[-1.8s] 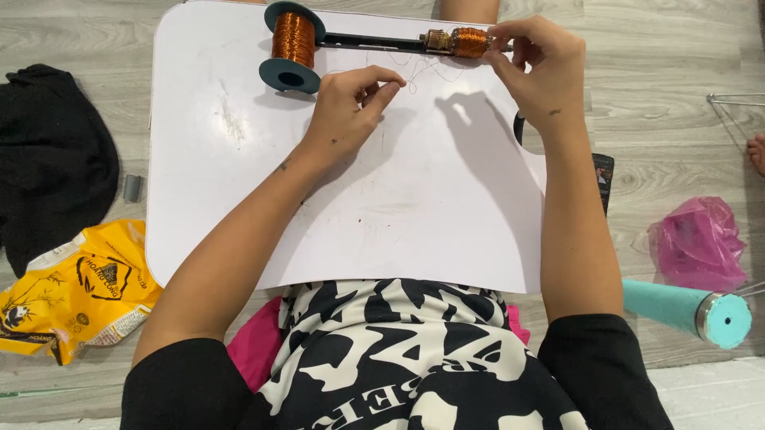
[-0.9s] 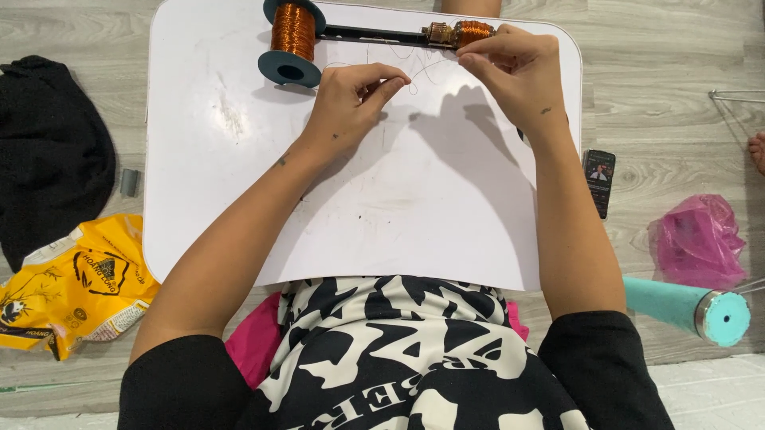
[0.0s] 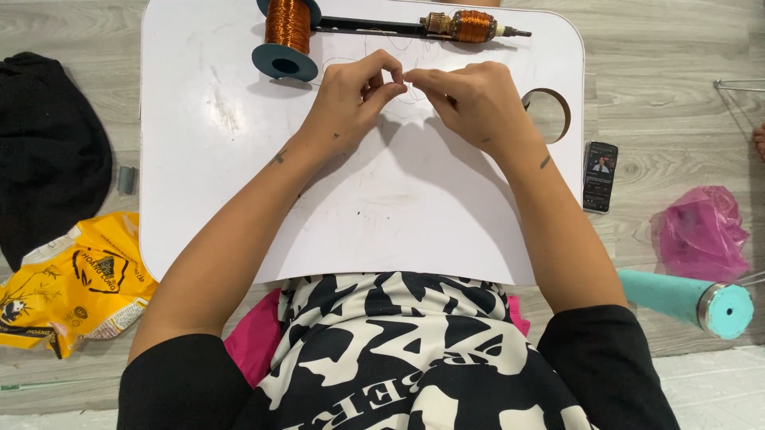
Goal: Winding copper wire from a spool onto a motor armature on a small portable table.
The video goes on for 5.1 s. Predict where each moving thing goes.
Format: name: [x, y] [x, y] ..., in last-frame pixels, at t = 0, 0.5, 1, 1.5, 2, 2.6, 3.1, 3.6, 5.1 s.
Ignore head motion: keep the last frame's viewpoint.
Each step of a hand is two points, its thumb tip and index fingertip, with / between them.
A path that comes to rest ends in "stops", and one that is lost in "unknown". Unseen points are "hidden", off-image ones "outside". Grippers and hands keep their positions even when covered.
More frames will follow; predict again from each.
thin copper wire strand: [406, 82] [415, 81] [447, 64] [454, 86] [452, 61] [465, 65] [473, 61] [470, 69] [417, 93]
left hand: [403, 87]/[399, 88] [395, 73]/[389, 75] [393, 72]/[389, 73] [392, 73]/[388, 73] [393, 73]/[390, 76] [391, 73]/[389, 72] [366, 91]/[392, 58] [389, 87]/[392, 82] [390, 94]/[390, 81]
right hand: [427, 87]/[410, 79] [454, 84]/[441, 78] [522, 39]/[534, 56] [551, 21]/outside outside/[616, 27] [577, 5]/outside outside outside [445, 124]/[435, 102]

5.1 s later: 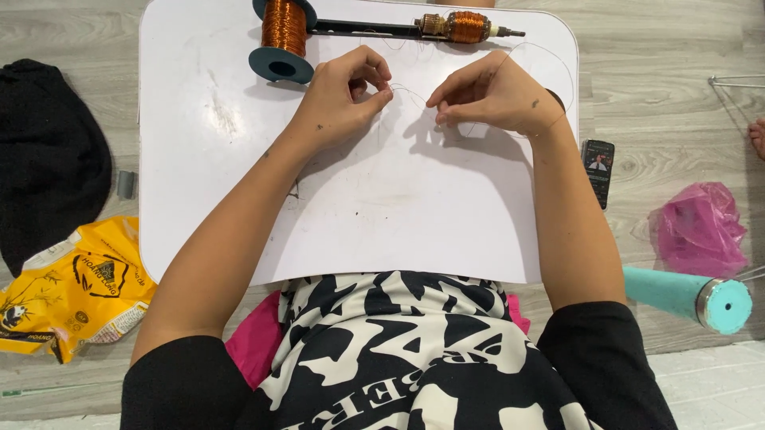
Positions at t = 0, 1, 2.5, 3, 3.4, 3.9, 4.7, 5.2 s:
thin copper wire strand: [412, 93] [420, 84] [398, 86] [396, 84] [392, 92] [397, 103] [433, 99] [457, 101]
left hand: [386, 95]/[386, 82] [385, 96]/[389, 90] [383, 86]/[386, 86] [386, 87]/[390, 86] [383, 84]/[388, 85] [380, 84]/[386, 82] [391, 100]/[395, 107] [387, 100]/[393, 108]
right hand: [441, 124]/[431, 102] [456, 86]/[447, 85] [411, 91]/[410, 88] [405, 89]/[401, 86] [399, 105]/[395, 106] [409, 114]/[409, 105] [473, 100]/[472, 100] [541, 113]/[536, 113]

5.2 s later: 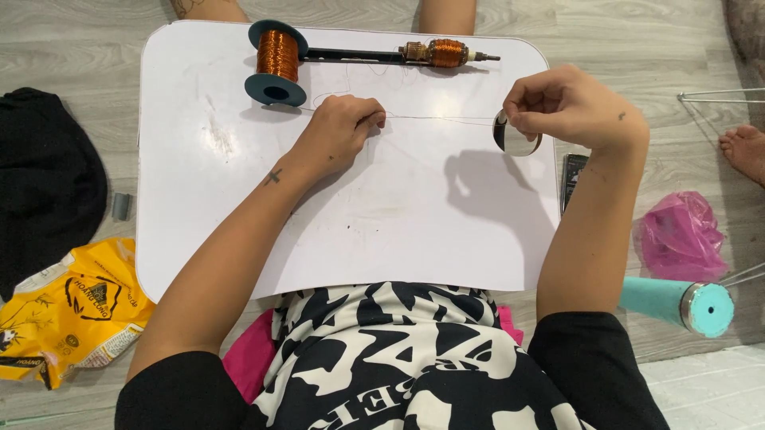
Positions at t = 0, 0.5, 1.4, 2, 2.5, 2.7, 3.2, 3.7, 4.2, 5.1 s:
thin copper wire strand: [440, 117] [468, 128] [477, 115] [473, 93] [465, 104] [463, 107] [461, 109] [450, 136] [438, 138] [388, 117]
left hand: [375, 117]/[381, 125] [374, 119]/[380, 126] [373, 116]/[377, 124] [370, 115]/[376, 121] [363, 118]/[374, 124] [361, 118]/[374, 123] [360, 119]/[373, 123] [350, 96]/[366, 82] [270, 43]/[278, 31] [333, 92]/[328, 95]
right hand: [518, 127]/[513, 126] [574, 149]/[569, 152] [649, 118]/[645, 114] [647, 65]/[672, 42] [637, 63]/[632, 92] [634, 68]/[623, 109] [628, 69]/[622, 102] [585, 133]/[578, 115] [596, 146]/[588, 131] [434, 128]/[435, 103]

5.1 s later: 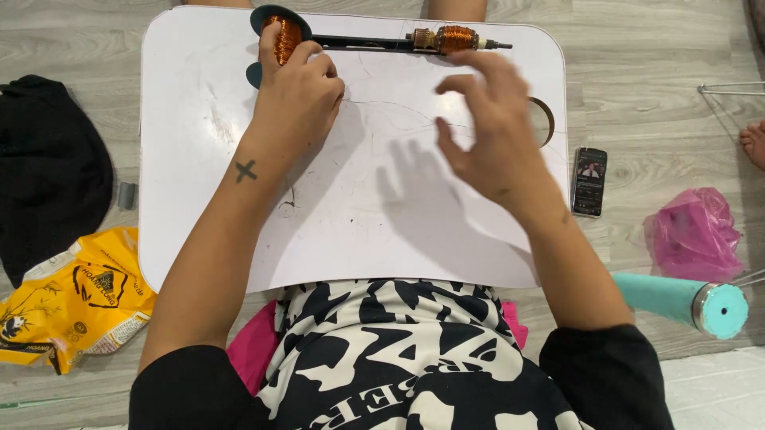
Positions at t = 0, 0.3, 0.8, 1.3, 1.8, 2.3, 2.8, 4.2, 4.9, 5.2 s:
thin copper wire strand: [394, 110] [344, 85] [354, 99] [369, 93] [363, 94] [363, 93] [359, 92] [361, 87] stops
left hand: [339, 84]/[334, 87] [338, 66]/[334, 76] [339, 87]/[336, 87] [347, 85]/[348, 83] [344, 82]/[348, 85] [351, 78]/[352, 80] [356, 79]/[354, 82] [347, 73]/[356, 79] [356, 74]/[362, 76] [349, 71]/[357, 78]
right hand: [442, 121]/[443, 95] [360, 85]/[341, 75] [366, 106]/[373, 99] [393, 93]/[392, 91] [376, 96]/[378, 96] [375, 97]/[374, 97] [364, 97]/[363, 97] [374, 84]/[367, 90] [368, 83]/[359, 86] [361, 90]/[351, 91]

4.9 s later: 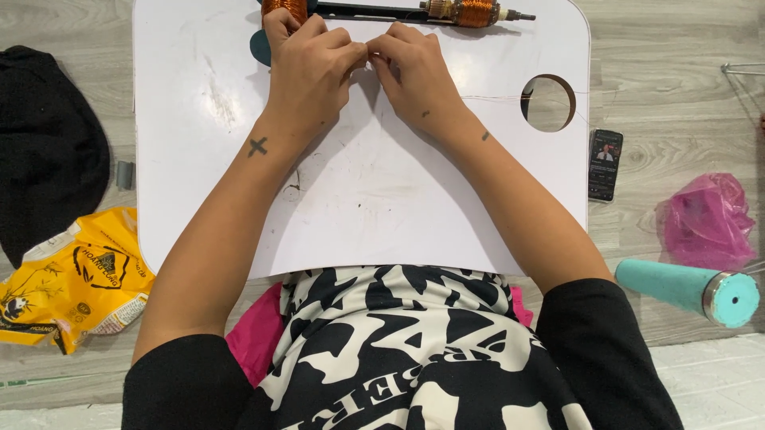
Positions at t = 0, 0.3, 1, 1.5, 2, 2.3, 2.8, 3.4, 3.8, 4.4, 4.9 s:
teal spool of copper wire: [282, 17] [282, 17] [282, 17] [282, 17] [282, 17] [282, 17] [280, 17] [368, 76] [417, 105] [365, 44] [400, 102]
thin copper wire strand: [368, 56] [366, 58] [377, 64] [369, 60] [361, 58] [354, 62] [334, 66] [403, 45] [429, 69] [385, 85] [427, 65]
left hand: [362, 47]/[369, 49] [355, 43]/[364, 51] [357, 48]/[359, 53] [356, 51]/[364, 48] [356, 46]/[360, 45] [331, 43]/[343, 18] [287, 47]/outside [356, 81]/[374, 58] [391, 100]/[418, 77] [347, 64]/[370, 12] [382, 105]/[422, 89]
right hand: [376, 57]/[366, 60] [368, 65]/[357, 66] [398, 64]/[394, 64] [379, 58]/[361, 22] [368, 61]/[369, 60] [374, 69]/[375, 67] [372, 89]/[383, 89] [431, 41]/[423, 39] [450, 56]/[437, 58] [415, 94]/[410, 97] [440, 44]/[442, 46]

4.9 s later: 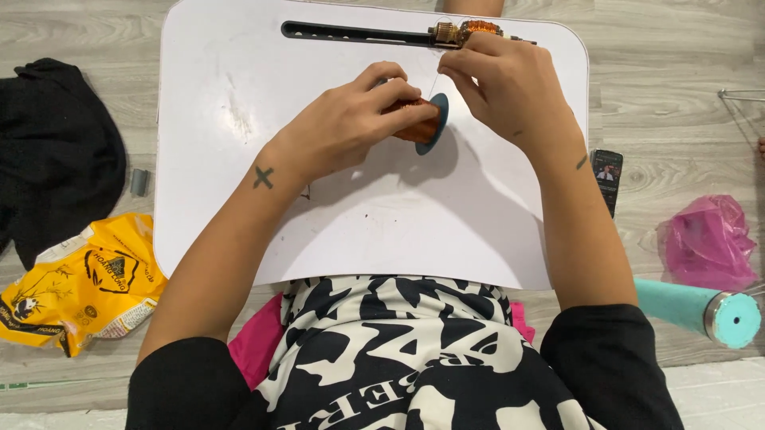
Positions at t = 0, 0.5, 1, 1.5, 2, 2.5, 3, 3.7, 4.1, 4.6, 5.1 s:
teal spool of copper wire: [409, 117] [396, 72] [367, 52] [325, 47] [328, 58] [321, 61] [342, 82] [346, 69] stops
thin copper wire strand: [434, 84] [441, 106] [425, 70] [425, 74] [430, 70] [421, 72] [434, 80] [451, 74] [443, 65] [444, 71] [436, 70]
left hand: [391, 120]/[429, 106] [402, 117]/[404, 42] [390, 81]/[373, 25] [360, 58]/[352, 28] [350, 65]/[352, 27] [338, 71]/[347, 39] [358, 102]/[376, 65] [370, 81]/[373, 54] stops
right hand: [447, 65]/[449, 66] [446, 101]/[438, 95] [437, 99]/[428, 54] [481, 82]/[480, 89] [495, 48]/[483, 67] [475, 53]/[464, 71] [497, 41]/[491, 60] [595, 9]/outside outside/[580, 24] [583, 11]/[576, 13] outside

